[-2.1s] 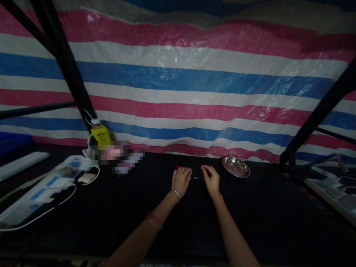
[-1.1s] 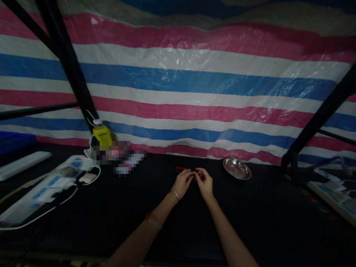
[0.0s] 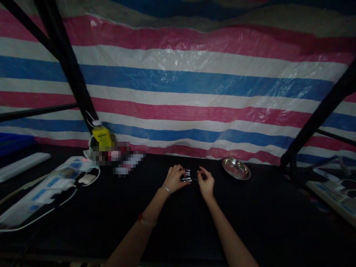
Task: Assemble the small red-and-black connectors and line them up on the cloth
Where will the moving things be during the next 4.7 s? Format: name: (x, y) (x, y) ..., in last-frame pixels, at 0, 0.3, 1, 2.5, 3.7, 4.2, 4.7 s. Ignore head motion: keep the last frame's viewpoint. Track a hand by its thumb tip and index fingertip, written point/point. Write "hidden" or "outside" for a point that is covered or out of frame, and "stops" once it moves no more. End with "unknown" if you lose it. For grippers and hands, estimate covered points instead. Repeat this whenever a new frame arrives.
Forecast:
black pen-like connector with silver tip: (185, 179) (186, 179) (187, 179) (191, 174) (191, 172) (189, 173) (184, 173)
left hand: (189, 183)/(186, 178) (191, 183)/(188, 182) (189, 182)/(188, 181) (191, 176)/(191, 174) (190, 175)/(192, 173) (192, 176)/(192, 172) (188, 176)/(183, 174)
right hand: (199, 172)/(200, 167) (200, 171)/(200, 166) (200, 171)/(201, 166) (197, 172)/(197, 166) (193, 174)/(191, 168) (196, 172)/(195, 169) (194, 173)/(194, 171)

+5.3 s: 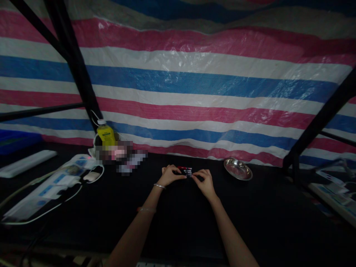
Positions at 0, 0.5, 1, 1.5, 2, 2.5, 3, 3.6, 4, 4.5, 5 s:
black pen-like connector with silver tip: (185, 176) (184, 178) (182, 179) (182, 180) (184, 180) (184, 181) (184, 181) (184, 183) hidden hidden hidden
left hand: (186, 177)/(182, 175) (186, 175)/(181, 176) (179, 166)/(177, 171) (180, 169)/(178, 169) (186, 174)/(183, 173) (184, 173)/(182, 170) (187, 178)/(183, 169) (187, 174)/(182, 169) (197, 183)/(199, 179) (196, 183)/(202, 178) (197, 182)/(200, 183)
right hand: (192, 176)/(192, 175) (191, 179)/(191, 178) (191, 180)/(191, 179) (190, 180)/(191, 178) (190, 180)/(190, 178) (190, 182)/(190, 180) (190, 181)/(190, 180) (194, 177)/(194, 175) (212, 171)/(208, 171) (206, 178)/(206, 178) (206, 177)/(205, 176)

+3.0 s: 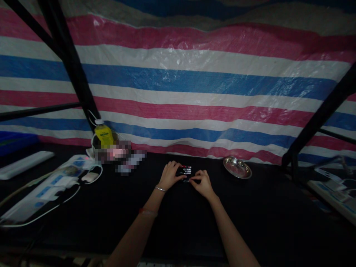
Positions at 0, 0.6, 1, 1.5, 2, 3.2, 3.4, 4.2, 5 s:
left hand: (187, 177)/(183, 169) (186, 173)/(182, 168) (197, 182)/(199, 178) (196, 182)/(201, 177) (196, 181)/(199, 182) (196, 177)/(202, 175) (196, 177)/(201, 175) (198, 180)/(202, 179) (197, 179)/(201, 179)
right hand: (190, 180)/(189, 179) (194, 177)/(193, 174) (211, 170)/(207, 170) (205, 177)/(206, 176) (206, 176)/(204, 175) (202, 175)/(197, 170) (201, 177)/(197, 169) (205, 171)/(207, 170) (202, 172)/(203, 170)

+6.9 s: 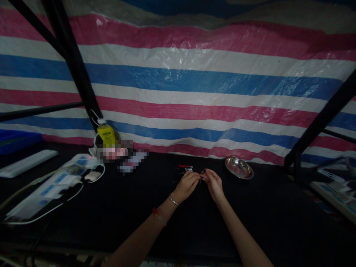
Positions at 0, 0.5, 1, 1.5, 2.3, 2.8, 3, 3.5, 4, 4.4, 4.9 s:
black pen-like connector with silver tip: (183, 172) (183, 172) (183, 172) (183, 172) (190, 169) stops
left hand: (199, 179)/(203, 179) (198, 179)/(203, 179) (200, 178)/(199, 175) (178, 165)/(174, 168) (183, 169)/(184, 164) (184, 171)/(189, 168) (185, 171)/(188, 168) (187, 172)/(189, 169) (188, 173)/(189, 170) (191, 174)/(190, 172) (191, 174)/(193, 169)
right hand: (206, 171)/(206, 170) (206, 171)/(205, 170) (201, 173)/(203, 171) (198, 173)/(198, 170) (203, 169)/(205, 166) (205, 168)/(207, 166) (204, 168)/(207, 166) (205, 168)/(207, 165) (201, 168)/(201, 165) (200, 170)/(202, 164) (200, 170)/(199, 166)

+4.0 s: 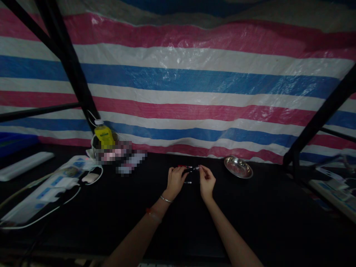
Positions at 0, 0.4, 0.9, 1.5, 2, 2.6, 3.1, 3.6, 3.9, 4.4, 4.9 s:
black pen-like connector with silver tip: (190, 169) (190, 169) (190, 169) (187, 173) (186, 177) stops
thin red stick: hidden hidden hidden (206, 175) (206, 175) (206, 176) (207, 176) (207, 176) (207, 176) (207, 175) (217, 177)
left hand: (187, 173)/(188, 170) (191, 174)/(190, 172) (190, 174)/(192, 169) (185, 175)/(183, 172) (185, 178)/(182, 175) (185, 177)/(183, 175) (186, 178)/(184, 176) (186, 178)/(184, 176) (186, 178)/(184, 176) (184, 171)/(182, 171) (181, 170)/(180, 171)
right hand: (200, 168)/(200, 165) (199, 170)/(201, 164) (199, 170)/(198, 166) (193, 173)/(192, 171) (192, 177)/(191, 176) (193, 177)/(191, 175) (186, 182)/(189, 177) (186, 183)/(189, 178) (187, 181)/(189, 178) (197, 172)/(196, 171) (212, 177)/(210, 174)

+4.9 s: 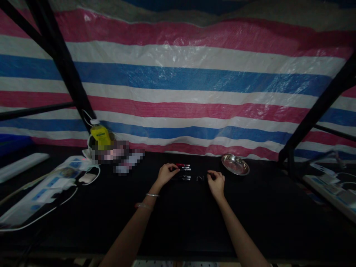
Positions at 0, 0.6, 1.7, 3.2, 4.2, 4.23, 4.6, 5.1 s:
thin red stick: (214, 174) (208, 175) hidden (199, 175) (194, 172) stops
left hand: (179, 169)/(178, 169) (198, 185)/(203, 180) (198, 186)/(201, 187) (196, 181)/(202, 177) (191, 170)/(190, 169) (191, 170)/(190, 169) (193, 171)/(191, 171) (192, 172)/(193, 170)
right hand: (209, 175)/(207, 172) (204, 176)/(204, 174) (203, 175)/(201, 174) (201, 177)/(199, 177) (197, 176)/(192, 173) stops

